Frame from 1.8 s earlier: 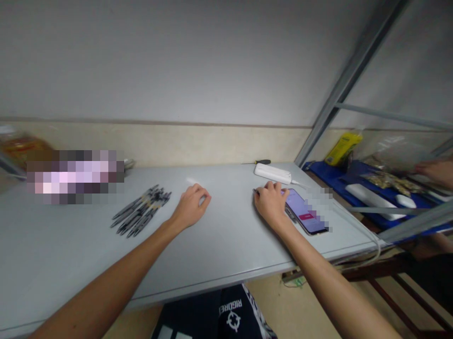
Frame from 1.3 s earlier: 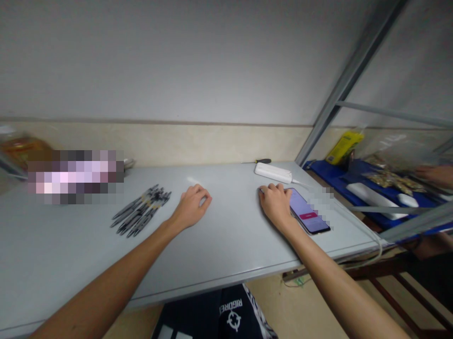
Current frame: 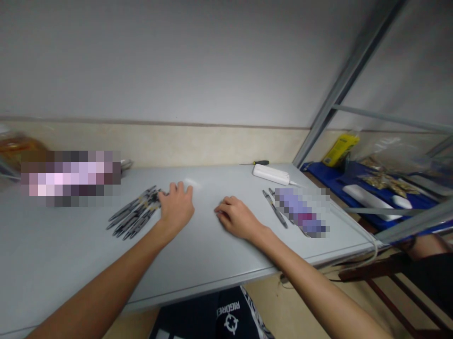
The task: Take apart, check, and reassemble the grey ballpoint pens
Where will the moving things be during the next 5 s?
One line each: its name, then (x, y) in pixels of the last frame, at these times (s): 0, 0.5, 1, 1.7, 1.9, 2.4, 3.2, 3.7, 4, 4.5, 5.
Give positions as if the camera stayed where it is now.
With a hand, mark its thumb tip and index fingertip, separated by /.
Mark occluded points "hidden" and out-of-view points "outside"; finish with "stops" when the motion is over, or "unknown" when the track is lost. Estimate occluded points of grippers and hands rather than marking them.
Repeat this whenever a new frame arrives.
grey ballpoint pen: hidden hidden (182, 208) (215, 194) (220, 189) (224, 195) (213, 200) (216, 203) (218, 198) (218, 194) (218, 193)
left hand: (186, 198)/(191, 193) (180, 197)/(184, 194) (198, 199)/(207, 193) (209, 198)/(208, 195) (206, 191)/(205, 192) (219, 201)/(225, 191) (211, 204)/(208, 203) (212, 202)/(211, 209) (208, 193)/(211, 193) (206, 191)/(199, 195) (206, 189)/(199, 194)
right hand: (221, 213)/(216, 213) (226, 205)/(222, 207) (223, 208)/(218, 201) (232, 191)/(230, 192) (236, 189)/(235, 187) (230, 197)/(231, 199) (215, 204)/(218, 202) (220, 205)/(221, 203) (226, 198)/(226, 204) (227, 194)/(230, 205) (229, 192)/(230, 199)

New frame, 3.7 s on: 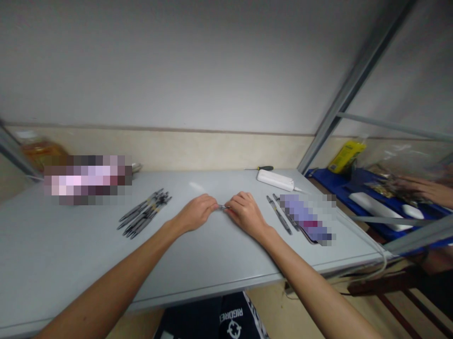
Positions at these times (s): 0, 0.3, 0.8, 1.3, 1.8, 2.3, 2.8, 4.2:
grey ballpoint pen: (222, 207) (223, 202) (223, 198) (223, 198) (223, 197) (220, 194) (217, 192) (223, 199)
left hand: (218, 206)/(216, 212) (214, 197)/(217, 197) (212, 195)/(205, 198) (212, 194)/(205, 198) (211, 193)/(203, 198) (208, 189)/(201, 195) (206, 187)/(198, 193) (214, 197)/(210, 196)
right hand: (225, 209)/(226, 207) (231, 202)/(231, 208) (232, 198)/(234, 209) (235, 197)/(235, 204) (234, 201)/(234, 198) (240, 196)/(239, 192) (248, 192)/(247, 188) (236, 197)/(236, 204)

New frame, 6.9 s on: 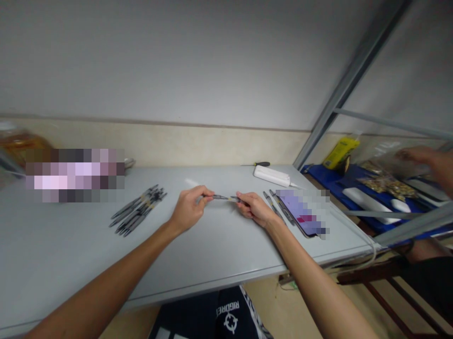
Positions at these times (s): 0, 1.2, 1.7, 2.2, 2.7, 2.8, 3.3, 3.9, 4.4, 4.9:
grey ballpoint pen: (226, 198) (250, 191) (251, 189) (251, 189) (251, 189) (251, 189) (251, 188) (250, 190) (250, 197) (267, 200)
left hand: (212, 196)/(212, 198) (209, 198)/(209, 201) (208, 200)/(208, 204) (208, 200)/(208, 205) (209, 201)/(208, 206) (209, 200)/(208, 206) (208, 200)/(208, 206) (208, 200)/(208, 205) (207, 199)/(207, 203) (197, 194)/(198, 196)
right hand: (236, 193)/(240, 207) (260, 160)/(259, 178) (260, 158)/(260, 174) (257, 162)/(259, 176) (260, 159)/(260, 176) (259, 160)/(260, 176) (258, 160)/(258, 175) (250, 163)/(252, 176) (246, 192)/(243, 192) (267, 194)/(268, 182)

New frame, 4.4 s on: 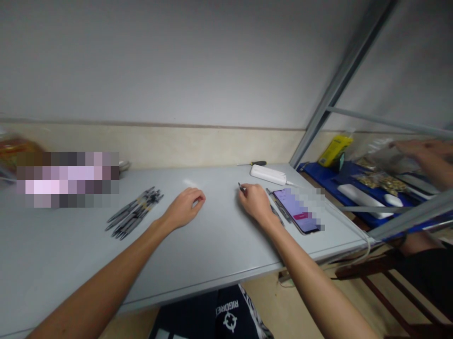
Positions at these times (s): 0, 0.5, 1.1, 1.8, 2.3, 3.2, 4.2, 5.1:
grey ballpoint pen: (247, 196) (264, 199) stops
grey ballpoint pen: hidden hidden hidden hidden hidden (211, 198) (216, 201) (217, 204)
left hand: (204, 200)/(204, 204) (194, 195)/(195, 197) (162, 194)/(161, 190) (168, 194)/(174, 193) (173, 196)/(182, 193) (208, 200)/(210, 199) (211, 198)/(212, 200) (210, 206)/(214, 203)
right hand: (243, 191)/(240, 191) (264, 193)/(264, 181) (240, 195)/(240, 184) (232, 202)/(228, 198) (232, 202)/(229, 201) (225, 196)/(227, 203) (220, 205)/(224, 205) (215, 211)/(222, 217)

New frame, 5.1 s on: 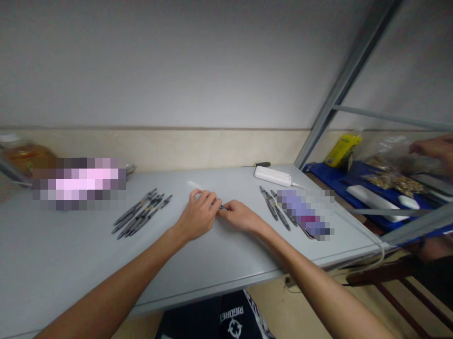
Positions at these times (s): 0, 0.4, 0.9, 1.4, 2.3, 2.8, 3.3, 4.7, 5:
grey ballpoint pen: (221, 207) (215, 220) (214, 216) (216, 202) (219, 196) (220, 197) (219, 195) (214, 193) (215, 194)
left hand: (214, 209)/(218, 206) (214, 207)/(209, 217) (208, 209)/(209, 217) (214, 206)/(215, 203) (208, 196)/(200, 198) (209, 197)/(201, 199) (208, 193)/(201, 197) (195, 186)/(191, 204) (200, 187)/(196, 205)
right hand: (218, 214)/(226, 220) (213, 232)/(224, 229) (214, 219)/(219, 225) (219, 206)/(221, 203) (228, 197)/(228, 197) (229, 199)/(229, 194) (233, 196)/(233, 190) (242, 190)/(245, 185) (234, 194)/(238, 189)

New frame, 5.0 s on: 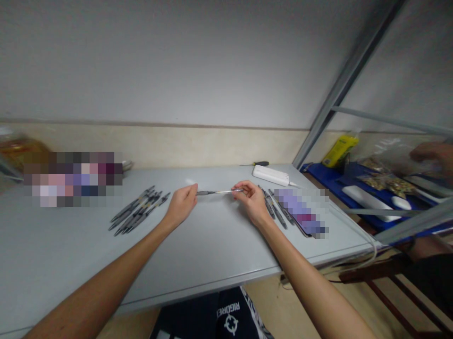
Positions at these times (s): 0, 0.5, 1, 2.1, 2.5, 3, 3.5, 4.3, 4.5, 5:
grey ballpoint pen: (214, 192) (217, 193) (217, 192) (217, 192) (216, 194) (219, 205) (221, 206) (218, 196) (241, 190) (249, 194)
left hand: (199, 185)/(194, 202) (207, 192)/(202, 192) (207, 193)/(201, 192) (206, 192)/(199, 192) (207, 191)/(200, 195) (212, 204)/(213, 210) (219, 204)/(216, 217) (209, 201)/(209, 199) (218, 210)/(218, 199) (214, 203)/(212, 199)
right hand: (233, 193)/(236, 188) (231, 191)/(230, 195) (234, 185)/(232, 200) (227, 194)/(230, 195) (222, 202)/(226, 194) (220, 207)/(224, 210) (223, 203)/(226, 207) (227, 196)/(226, 195) (245, 174)/(240, 175) (253, 167)/(258, 181)

